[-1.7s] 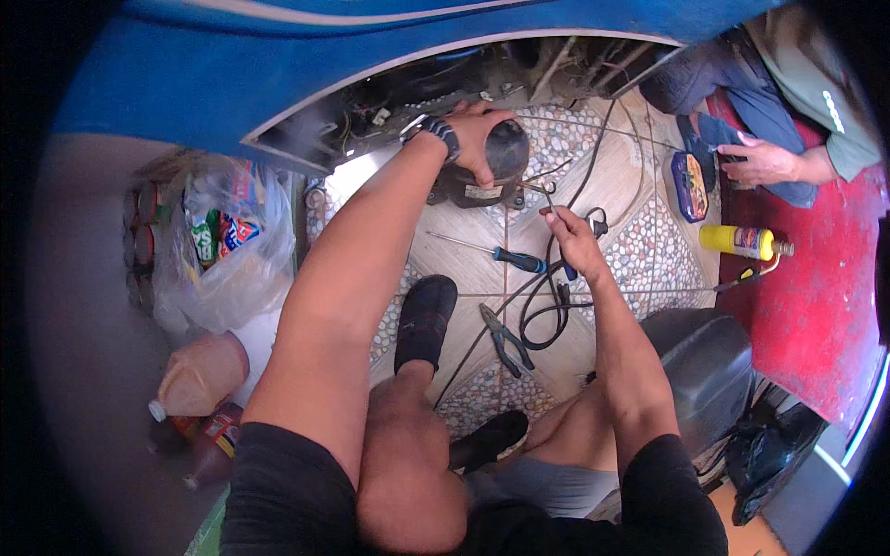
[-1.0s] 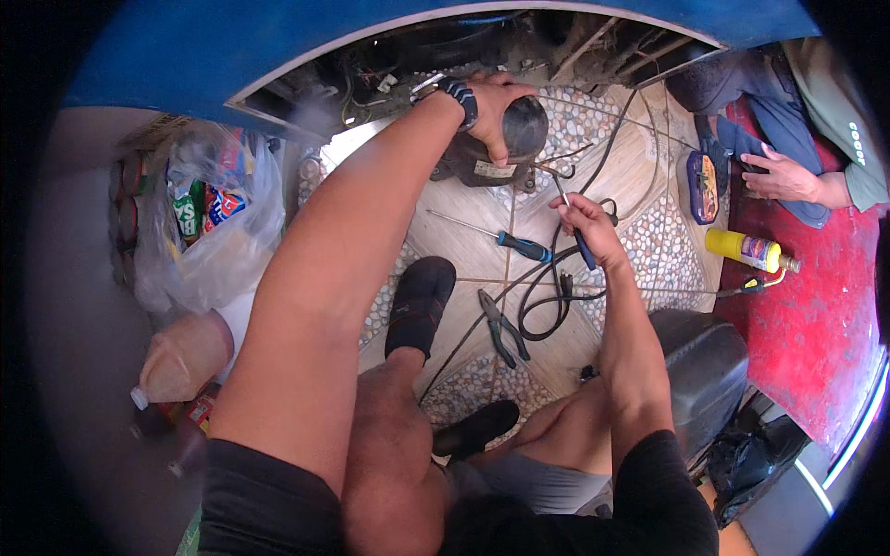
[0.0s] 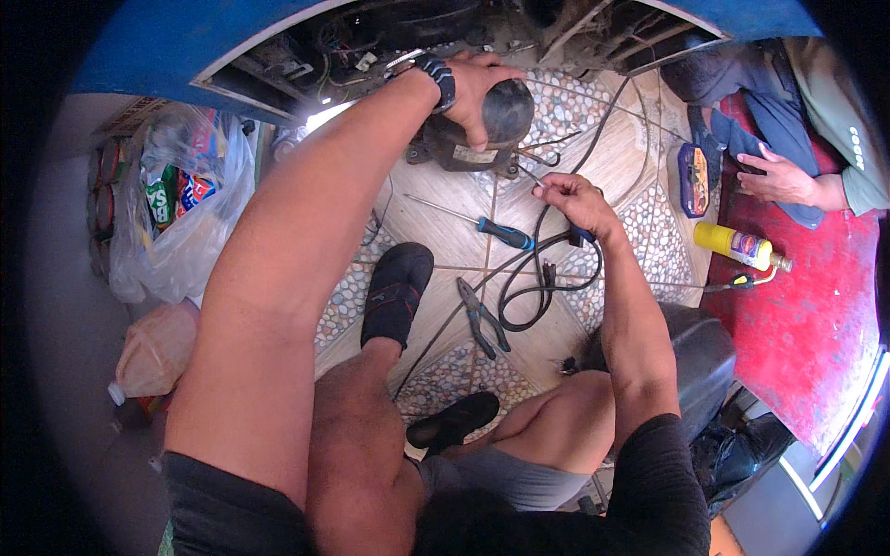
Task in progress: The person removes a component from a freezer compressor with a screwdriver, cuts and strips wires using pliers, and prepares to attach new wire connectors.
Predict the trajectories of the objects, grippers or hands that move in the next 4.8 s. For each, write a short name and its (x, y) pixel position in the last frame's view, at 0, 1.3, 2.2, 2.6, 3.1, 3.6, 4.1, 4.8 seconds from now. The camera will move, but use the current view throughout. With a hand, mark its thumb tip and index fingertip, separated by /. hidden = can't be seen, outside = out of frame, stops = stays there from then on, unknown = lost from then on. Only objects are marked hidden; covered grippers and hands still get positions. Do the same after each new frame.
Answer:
black round compressor: (488, 118) (493, 119) (480, 138) (478, 142) stops
blue-handled scissors: (553, 200) (529, 208) (506, 220) (502, 227) (515, 228) (530, 276) (554, 225) (557, 226)
left hand: (467, 142)/(520, 72) (471, 147)/(525, 79) (461, 187)/(516, 116) (458, 190)/(514, 123) (461, 186)/(516, 122) stops
right hand: (537, 191)/(536, 194) (516, 185)/(507, 193) (510, 194)/(498, 195) (513, 193)/(500, 199) (522, 193)/(503, 199) (520, 268)/(515, 255) (545, 215)/(530, 215) (543, 215)/(529, 212)

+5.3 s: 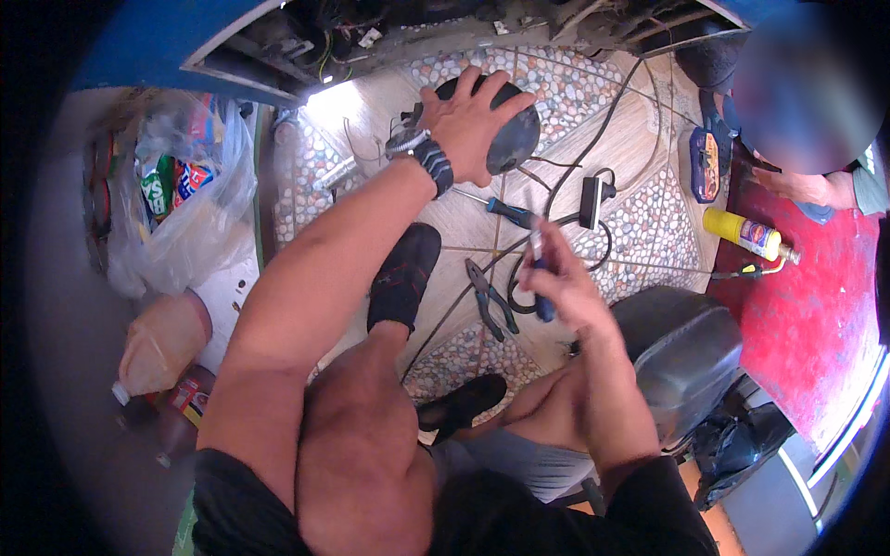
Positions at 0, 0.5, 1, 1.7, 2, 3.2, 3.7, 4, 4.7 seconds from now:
black round compressor: (488, 125) (487, 138) (489, 144) (482, 154) (479, 156) (484, 152) (497, 135) stops
blue-handled scissors: (538, 257) (521, 224) (518, 222) (575, 156) (582, 155) (569, 199) (555, 203) (545, 203) (481, 199)
left hand: (474, 172)/(531, 99) (475, 188)/(531, 116) (476, 192)/(534, 123) (470, 209)/(532, 147) (468, 212)/(530, 150) (468, 205)/(528, 141) (470, 186)/(528, 108) (473, 178)/(528, 102) (468, 175)/(522, 94)
right hand: (526, 270)/(532, 227) (511, 219)/(507, 201) (518, 207)/(513, 197) (563, 167)/(547, 158) (572, 172)/(558, 167) (561, 197)/(551, 177) (542, 197)/(544, 191) (537, 194)/(540, 181) (502, 178)/(482, 182)

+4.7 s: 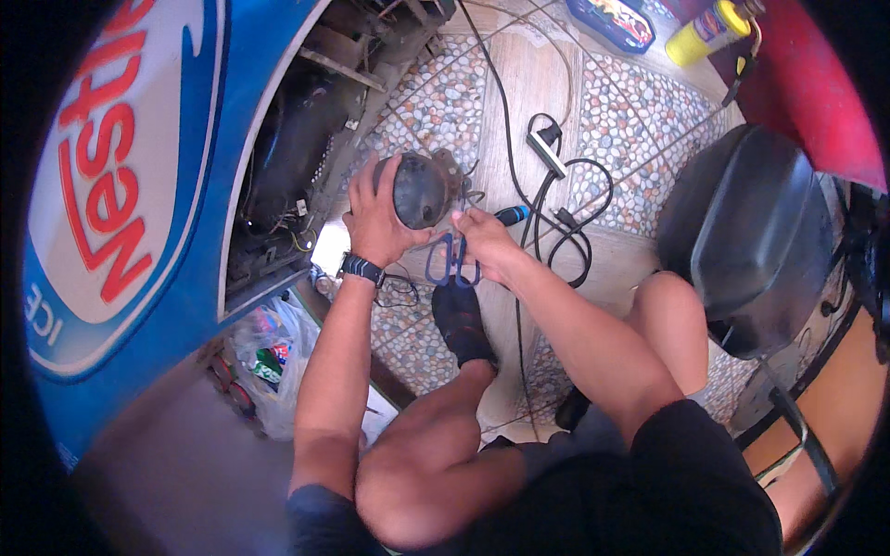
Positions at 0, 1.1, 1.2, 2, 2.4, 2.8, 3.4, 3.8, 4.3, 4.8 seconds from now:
blue-handled scissors: (456, 236) (479, 221) (480, 221) (428, 228) (436, 225) (436, 231) (430, 231) (429, 231) (431, 241) (490, 235)
right hand: (456, 210)/(449, 224) (470, 207)/(474, 199) (471, 207)/(475, 200) (430, 212)/(434, 214) (432, 211)/(423, 212) (429, 216)/(427, 214) (425, 214)/(418, 222) (425, 213)/(417, 223) (432, 216)/(431, 224) (479, 231)/(485, 224)

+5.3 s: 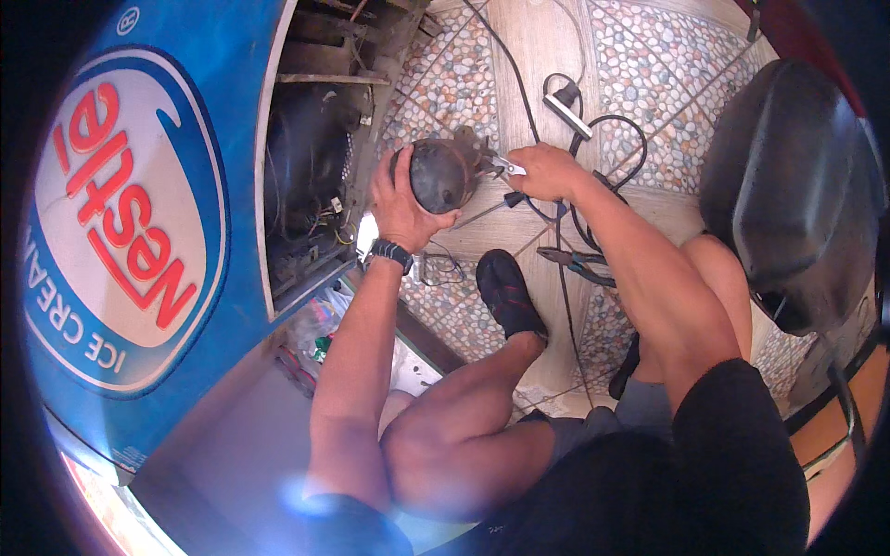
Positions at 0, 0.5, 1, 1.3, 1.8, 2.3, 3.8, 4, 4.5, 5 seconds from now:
blue-handled scissors: (527, 174) (535, 164) (536, 157) (547, 161) (543, 148) (549, 153) (545, 113) (557, 150) (542, 148) (542, 159)
left hand: (452, 214)/(407, 146) (458, 213)/(416, 145) (462, 214)/(420, 145) (461, 212)/(420, 143) (464, 208)/(421, 140) stops
right hand: (515, 180)/(516, 166) (523, 163)/(528, 149) (525, 167)/(530, 160) (531, 167)/(536, 160) (531, 155)/(538, 146) (537, 156)/(546, 156) (534, 128)/(540, 127) (545, 155)/(552, 152) (511, 152)/(526, 168) (507, 148)/(514, 154)

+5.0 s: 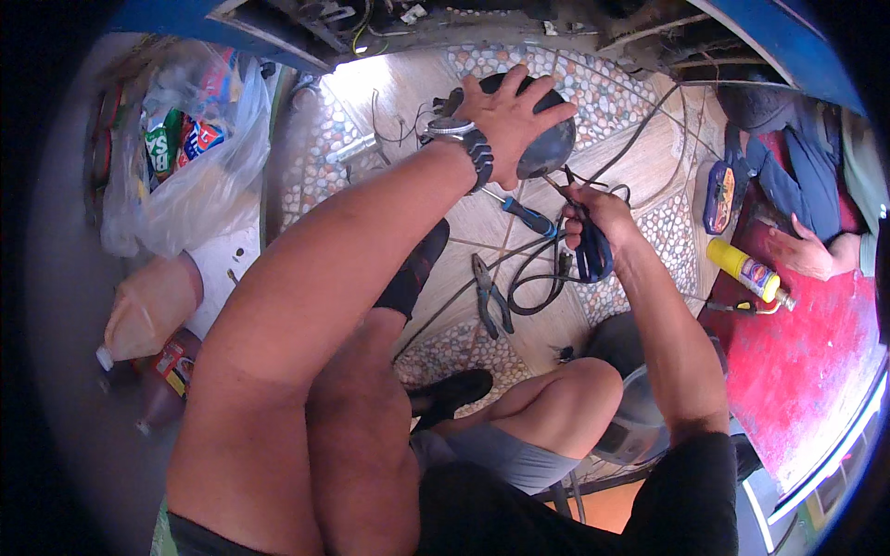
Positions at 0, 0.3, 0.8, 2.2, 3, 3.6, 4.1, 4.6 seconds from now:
blue-handled scissors: (583, 222) (580, 214) (585, 219) (570, 214) (569, 199) (565, 220) (563, 219) (560, 204)
left hand: (501, 172)/(571, 107) (498, 172)/(569, 106) (500, 174)/(570, 107) (496, 172)/(563, 105) (491, 172)/(559, 104) (488, 171)/(558, 101) (490, 170)/(558, 102) (494, 153)/(562, 85)
right hand: (571, 184)/(569, 193) (565, 178)/(558, 189) (567, 182)/(555, 190) (564, 181)/(560, 199) (568, 182)/(561, 181) (560, 193)/(553, 198) (556, 179)/(545, 188) (554, 171)/(541, 174)

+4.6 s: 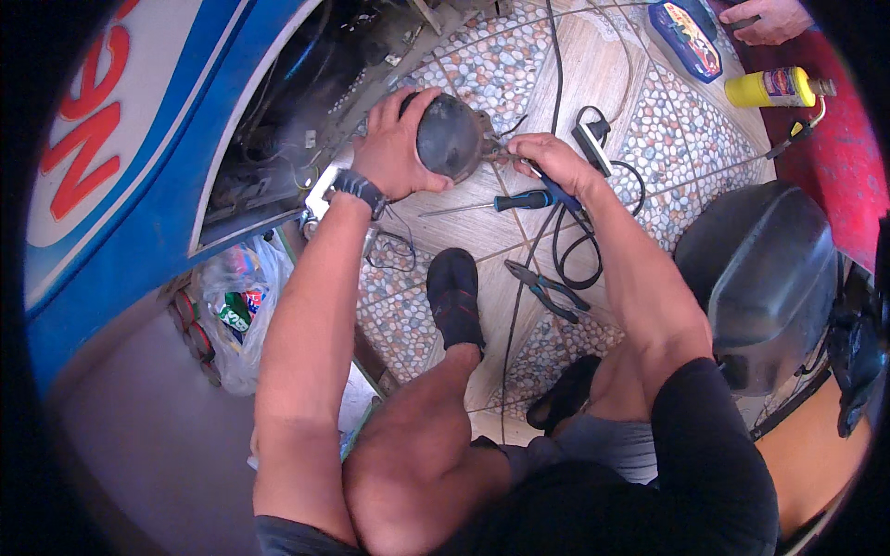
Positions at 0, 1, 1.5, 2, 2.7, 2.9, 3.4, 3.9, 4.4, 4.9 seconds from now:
black round compressor: (444, 138) (437, 130) (435, 132) (445, 146) (443, 145) (445, 147) (446, 154) (438, 172) (442, 172) (441, 163)
blue-handled scissors: (540, 172) (551, 136) (550, 151) (534, 180) (540, 183) (545, 177) (558, 189) (557, 201) (561, 153) (547, 103)
left hand: (439, 182)/(434, 92) (429, 165)/(427, 78) (431, 170)/(427, 81) (445, 197)/(441, 107) (447, 200)/(441, 109) (447, 198)/(442, 107) (454, 205)/(449, 117) (463, 218)/(461, 137) (464, 218)/(466, 136) (460, 209)/(458, 123)
right hand: (509, 151)/(505, 161) (509, 133)/(509, 135) (524, 147)/(529, 150) (503, 154)/(514, 159) (513, 161)/(522, 172) (515, 155)/(526, 164) (540, 173)/(539, 184) (530, 177)/(535, 175) (545, 152)/(536, 143) (537, 130)/(526, 129)

